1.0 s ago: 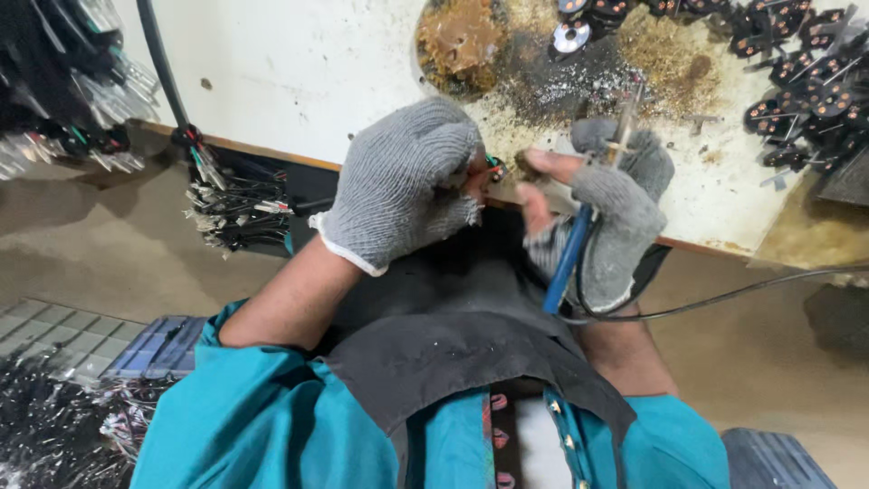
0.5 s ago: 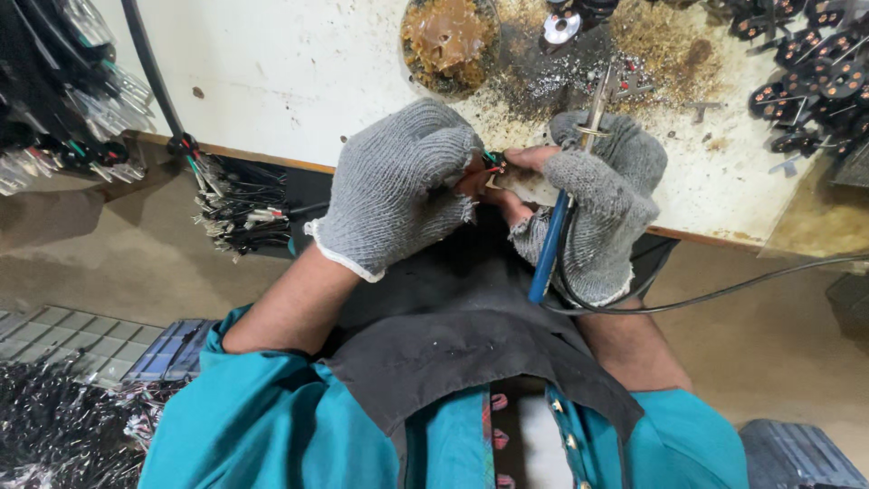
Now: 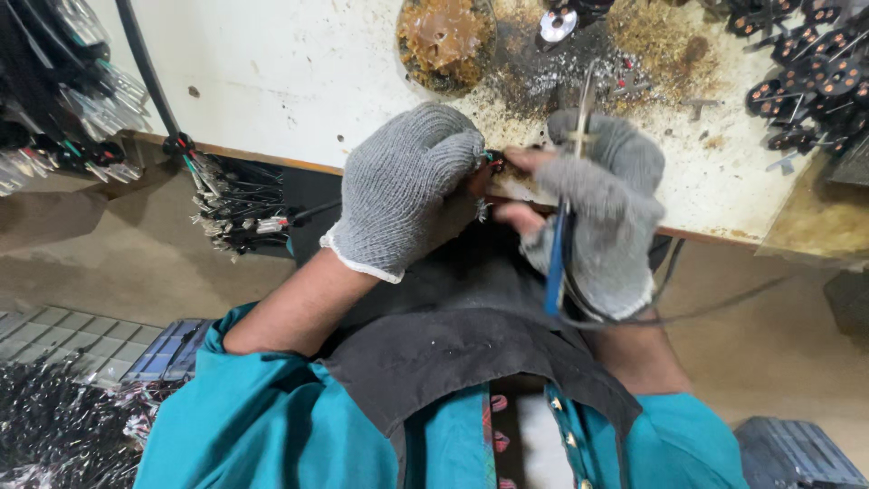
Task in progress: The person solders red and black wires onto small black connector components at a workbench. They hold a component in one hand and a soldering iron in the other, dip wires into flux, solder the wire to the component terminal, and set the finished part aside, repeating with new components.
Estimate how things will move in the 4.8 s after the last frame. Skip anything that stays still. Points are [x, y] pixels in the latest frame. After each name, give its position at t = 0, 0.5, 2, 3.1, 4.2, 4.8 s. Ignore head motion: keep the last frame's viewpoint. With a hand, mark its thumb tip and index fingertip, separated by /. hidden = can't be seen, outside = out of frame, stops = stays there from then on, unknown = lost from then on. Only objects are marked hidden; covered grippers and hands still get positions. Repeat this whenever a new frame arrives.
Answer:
blue-handled soldering iron: [568, 197] [556, 261] [538, 260] [754, 135] [573, 262] [618, 210]
left hand: [482, 175]/[470, 159] [483, 177]/[479, 149] [484, 182]/[481, 149] [486, 170]/[478, 150] [486, 176]/[485, 143] [482, 181]/[479, 147]
right hand: [503, 212]/[527, 163] [520, 256]/[534, 233] [522, 260]/[525, 249] [668, 70]/[736, 39] [535, 245]/[544, 214] [589, 185]/[588, 184]

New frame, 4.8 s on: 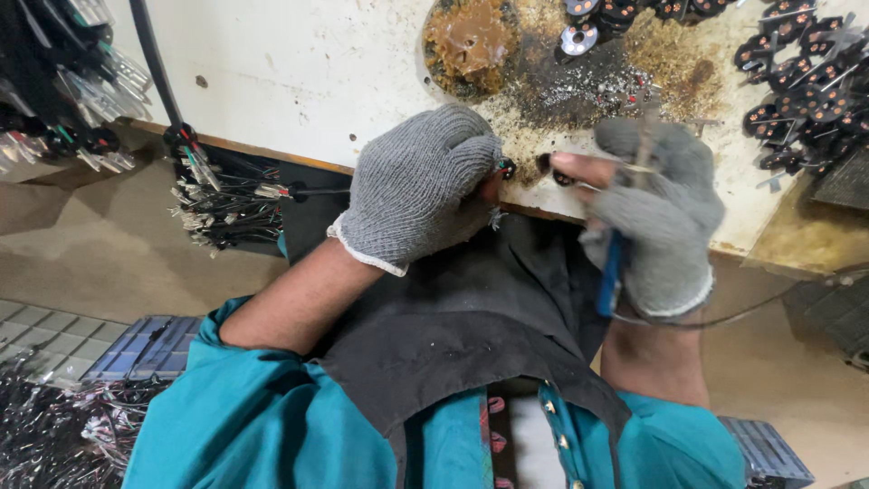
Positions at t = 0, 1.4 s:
blue-handled soldering iron: [623, 221] [573, 218]
round black connector with copper terminals: [565, 174] [554, 150]
right hand: [596, 196]/[595, 195] [547, 182]/[552, 182]

